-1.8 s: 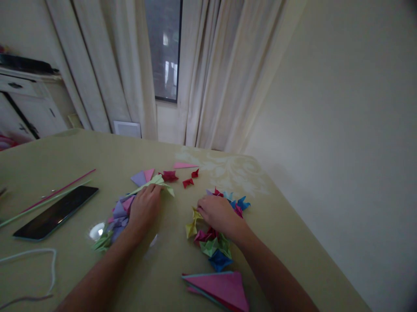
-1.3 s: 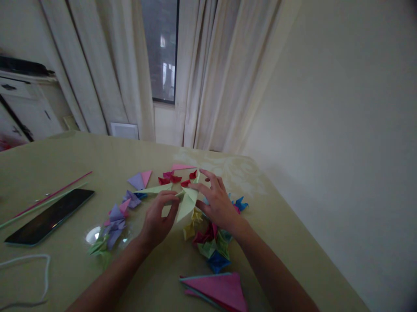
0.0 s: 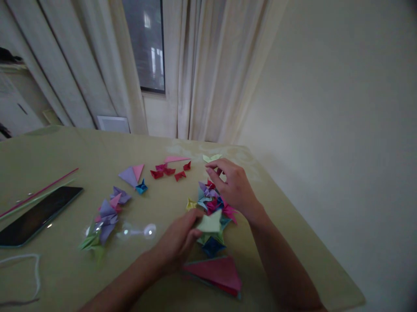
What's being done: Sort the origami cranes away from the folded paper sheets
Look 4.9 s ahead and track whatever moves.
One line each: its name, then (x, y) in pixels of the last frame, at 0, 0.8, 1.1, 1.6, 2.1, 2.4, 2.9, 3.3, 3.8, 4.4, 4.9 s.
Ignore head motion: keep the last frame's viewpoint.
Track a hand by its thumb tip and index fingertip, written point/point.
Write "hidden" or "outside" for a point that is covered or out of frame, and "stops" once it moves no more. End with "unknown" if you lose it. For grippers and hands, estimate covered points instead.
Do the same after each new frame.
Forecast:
light green folded paper sheet: (210, 223) (218, 268) stops
red origami crane: (180, 176) (180, 176) (184, 175) (184, 173) (197, 181) stops
red origami crane: (169, 172) (169, 172) (169, 172) (169, 172) (169, 172) (171, 169) (192, 171) (212, 168) (215, 169) hidden hidden
red origami crane: (156, 174) (156, 174) (156, 174) (156, 174) (156, 174) (156, 174) (156, 174) (166, 172) (179, 170) (212, 175) hidden
red origami crane: (187, 166) (187, 166) (187, 166) (187, 166) (187, 166) (187, 166) (187, 166) (187, 166) (187, 166) (187, 165) (200, 169)
left hand: (201, 227)/(206, 223) (189, 197)/(189, 197) (182, 179)/(185, 174) (189, 174)/(190, 173) (194, 184)/(197, 182) (169, 172)/(175, 168) (188, 173)/(191, 175) (174, 170)/(176, 166) (180, 173)/(180, 174) (185, 176)/(189, 168) (194, 170)/(196, 170)
right hand: (208, 170)/(205, 170) (211, 168)/(208, 171) (212, 168)/(210, 170) (209, 172)/(208, 168) (207, 173)/(206, 170) (207, 173)/(205, 171) (205, 175)/(203, 170) (218, 170)/(216, 171) (209, 174)/(208, 170) (213, 173)/(215, 172) (214, 169)/(213, 162)

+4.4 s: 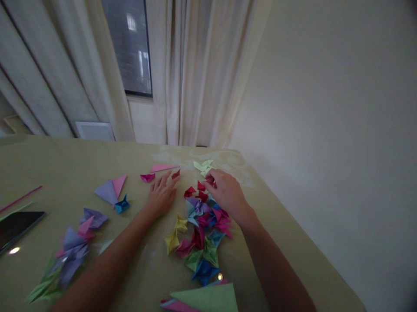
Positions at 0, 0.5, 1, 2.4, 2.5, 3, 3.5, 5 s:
yellow origami crane: (181, 224) (181, 224) (181, 224) (181, 224) (181, 224) (181, 224) (181, 224) (186, 234)
red origami crane: (176, 174) (189, 179) (196, 182) stops
blue origami crane: (121, 205) (121, 205) (121, 205) (143, 215) (149, 211) (164, 222) (212, 186) hidden
left hand: (174, 187)/(178, 177) (183, 180)/(185, 179) (158, 179)/(160, 171) (133, 222)/(145, 221) (140, 224)/(151, 224) (149, 242)/(161, 242) (156, 233)/(164, 222) (178, 250)/(187, 231)
right hand: (203, 183)/(205, 182) (204, 179)/(203, 171) (208, 176)/(206, 178) (185, 196)/(184, 197) (175, 210)/(171, 203) (170, 224)/(169, 218) (209, 181)/(208, 182) (224, 197)/(219, 188)

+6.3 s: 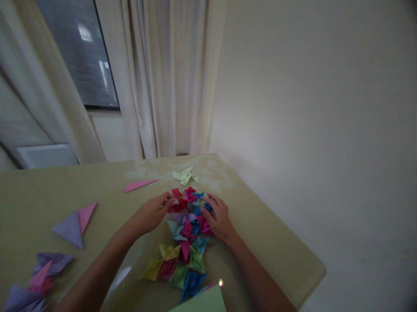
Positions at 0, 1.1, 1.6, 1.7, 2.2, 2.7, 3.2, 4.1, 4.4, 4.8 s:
red origami crane: (177, 206) (176, 207) (176, 207) (177, 206) (178, 201) (166, 198) (167, 198) hidden hidden hidden
red origami crane: (177, 192) (175, 193) (173, 188) (173, 202) (158, 253) stops
left hand: (175, 201)/(175, 204) (172, 191)/(176, 186) (173, 185)/(172, 189) (170, 197)/(170, 198) (183, 201)/(180, 201) (170, 192)/(167, 195) (165, 191)/(168, 193) (170, 203)/(168, 201) (170, 206)/(170, 194) (178, 217)/(179, 197)
right hand: (202, 209)/(202, 199) (190, 191)/(190, 194) (192, 187)/(191, 186) (190, 190)/(190, 190) (193, 192)/(191, 191) (201, 188)/(198, 189) (199, 190)/(194, 187) (192, 195)/(188, 196) (193, 204)/(194, 204) (194, 219)/(197, 204)

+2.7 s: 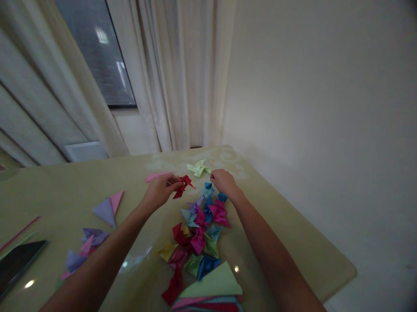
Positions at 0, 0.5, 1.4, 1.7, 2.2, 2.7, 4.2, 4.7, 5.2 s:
bunch of pink and blue origami cranes: (206, 211) (206, 211) (206, 211) (206, 211) (204, 206) (204, 203) (202, 199) stops
bunch of red, green and yellow origami cranes: (192, 252) (192, 252) (192, 252) (192, 252) (192, 252) (192, 252) (192, 252) (192, 252) (190, 242)
left hand: (183, 183)/(181, 186) (179, 182)/(182, 183) (185, 193)/(183, 191) (185, 196)/(184, 184) (192, 206)/(192, 188) (192, 211)/(196, 191) (196, 207)/(191, 182) (154, 224)/(163, 205) (185, 251)/(186, 222)
right hand: (214, 179)/(211, 181) (212, 181)/(207, 178) (203, 186)/(200, 186) (205, 195)/(207, 194) (208, 208)/(210, 194) (211, 204)/(214, 190) (209, 209)/(212, 187) (204, 233)/(202, 212) (198, 251)/(190, 222)

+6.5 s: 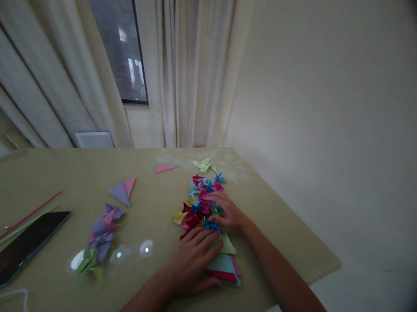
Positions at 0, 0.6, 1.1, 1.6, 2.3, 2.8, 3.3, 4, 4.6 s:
light green folded paper sheet: (227, 245) (215, 247) stops
green origami crane: (89, 263) (110, 256) (126, 251) (196, 204) (228, 183) (227, 187) stops
purple origami crane: (102, 238) (102, 238) (102, 238) (102, 238) (102, 238) (114, 230) (124, 222) (187, 234) (194, 239)
left hand: (223, 290)/(225, 245) (131, 252)/(128, 237) (131, 257)/(122, 246) (195, 212)/(193, 207) (151, 212)/(151, 197) (151, 215)/(155, 201) (159, 213)/(161, 198) (192, 225)/(189, 206) (206, 250)/(197, 221)
right hand: (207, 221)/(203, 199) (214, 203)/(211, 193) (214, 200)/(211, 191) (203, 217)/(200, 208) (233, 183)/(234, 185) (235, 184)/(234, 183) (230, 187)/(228, 188) (204, 226)/(201, 217) (196, 255)/(192, 239)

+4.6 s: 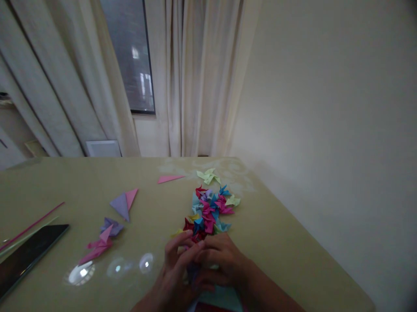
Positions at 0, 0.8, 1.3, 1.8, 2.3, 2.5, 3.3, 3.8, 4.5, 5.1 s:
purple origami crane: (194, 272) (181, 296) (192, 258) (232, 201) (224, 202) (224, 202) (222, 216) (222, 216) (222, 216) hidden
purple origami crane: (112, 227) (112, 227) (112, 227) (107, 222) (140, 215) (143, 215) (197, 242) (197, 244) (197, 244) (226, 200)
pink origami crane: (98, 247) (98, 247) (98, 247) (98, 247) (98, 247) (98, 247) (98, 247) (98, 247) (98, 247) (132, 228)
left hand: (208, 281)/(199, 245) (193, 261)/(205, 247) (194, 261)/(186, 237) (130, 219)/(114, 207) (151, 216)/(135, 194) (153, 215)/(138, 194) (194, 254)/(196, 235) (186, 248)/(196, 235) (191, 257)/(201, 245) (145, 226)/(147, 218)
right hand: (197, 290)/(193, 266) (192, 277)/(187, 264) (206, 240)/(205, 243) (243, 198)/(241, 202) (235, 201)/(233, 203) (234, 200)/(233, 202) (197, 243)/(198, 242) (197, 243)/(196, 238) (194, 248)/(190, 232) (225, 205)/(228, 193)

